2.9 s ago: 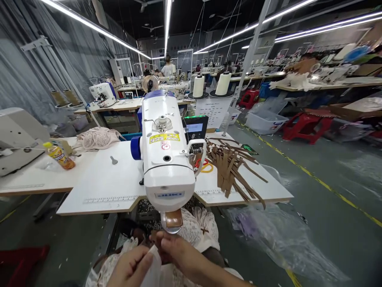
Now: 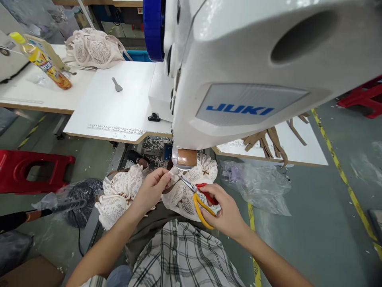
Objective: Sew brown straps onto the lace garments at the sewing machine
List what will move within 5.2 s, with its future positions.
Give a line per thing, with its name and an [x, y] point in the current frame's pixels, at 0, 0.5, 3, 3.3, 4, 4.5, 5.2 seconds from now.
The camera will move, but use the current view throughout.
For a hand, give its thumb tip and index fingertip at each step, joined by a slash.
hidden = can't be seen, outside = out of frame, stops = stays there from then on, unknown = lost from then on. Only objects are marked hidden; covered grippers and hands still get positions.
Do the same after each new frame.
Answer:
scissors with red and yellow handles: [200, 199] [191, 195] hidden hidden [239, 114] stops
cream lace bra with brown strap: [181, 199] [178, 199] [203, 169] [206, 168] [203, 167] [203, 167] [195, 188]
left hand: [171, 173]/[170, 182] [172, 173]/[171, 183] [184, 159]/[183, 156] [185, 161]/[185, 155] [181, 160]/[181, 155] [179, 159]/[179, 154] [171, 180]/[172, 178]
right hand: [201, 204]/[198, 190] [191, 199]/[188, 187] unknown

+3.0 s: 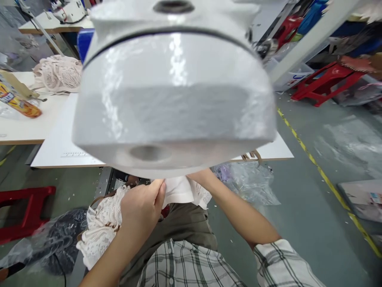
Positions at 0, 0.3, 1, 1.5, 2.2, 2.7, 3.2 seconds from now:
cream lace bra with brown strap: [182, 191] [185, 190] [181, 190] [182, 189] [179, 210] [193, 208] [200, 249]
left hand: [162, 185]/[162, 179] [162, 186]/[163, 179] [159, 186]/[159, 179] [156, 186]/[157, 178] [151, 210]/[153, 206] [165, 204]/[159, 190] [197, 236]/[196, 229]

